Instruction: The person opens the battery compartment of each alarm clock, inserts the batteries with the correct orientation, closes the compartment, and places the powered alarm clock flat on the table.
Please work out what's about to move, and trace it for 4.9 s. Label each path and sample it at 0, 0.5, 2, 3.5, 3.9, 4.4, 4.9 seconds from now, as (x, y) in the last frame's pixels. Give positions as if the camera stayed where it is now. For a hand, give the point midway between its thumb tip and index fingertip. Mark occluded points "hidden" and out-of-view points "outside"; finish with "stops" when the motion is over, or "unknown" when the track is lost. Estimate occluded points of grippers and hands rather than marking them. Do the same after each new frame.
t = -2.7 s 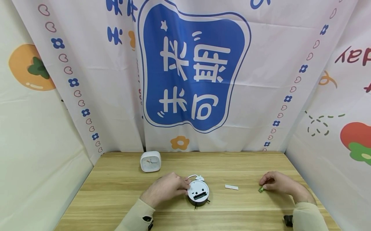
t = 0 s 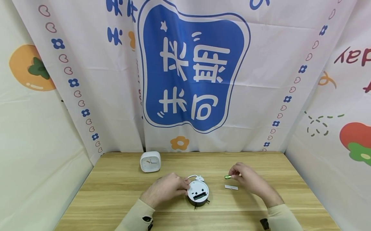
green battery: (228, 177) (220, 180) (201, 195) stops
right hand: (225, 177) (216, 180) (198, 193) (200, 194) (200, 194) (201, 192) (201, 192)

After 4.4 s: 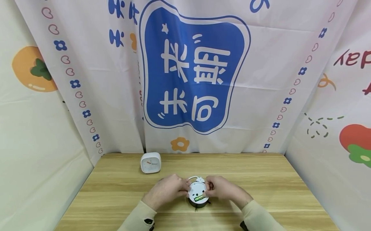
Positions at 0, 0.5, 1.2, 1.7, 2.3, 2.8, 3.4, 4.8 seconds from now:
right hand: (201, 193) (202, 193) (198, 194) (195, 194) (196, 193) (203, 185) (215, 179) (226, 184)

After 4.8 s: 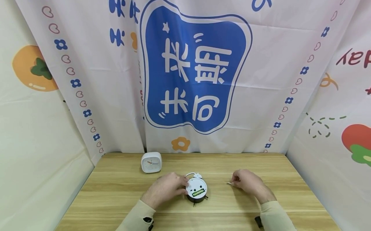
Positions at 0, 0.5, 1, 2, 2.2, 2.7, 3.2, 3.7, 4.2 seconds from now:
white battery cover: (231, 184) (228, 180) (223, 179) (207, 185) (203, 187) (199, 190) (197, 192) stops
right hand: (227, 184) (224, 181) (218, 180) (203, 187) (201, 189) (197, 190) (197, 190) (197, 190) (194, 192)

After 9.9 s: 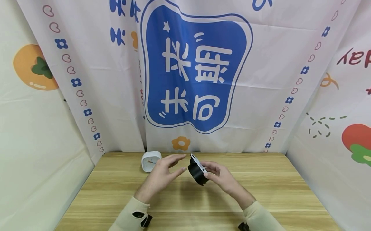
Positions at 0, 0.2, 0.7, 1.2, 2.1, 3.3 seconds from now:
black twin-bell alarm clock: (198, 171) (198, 173) (196, 180) (190, 182) (192, 181) (210, 164)
right hand: (197, 168) (197, 169) (195, 174) (194, 174) (191, 176) (211, 162)

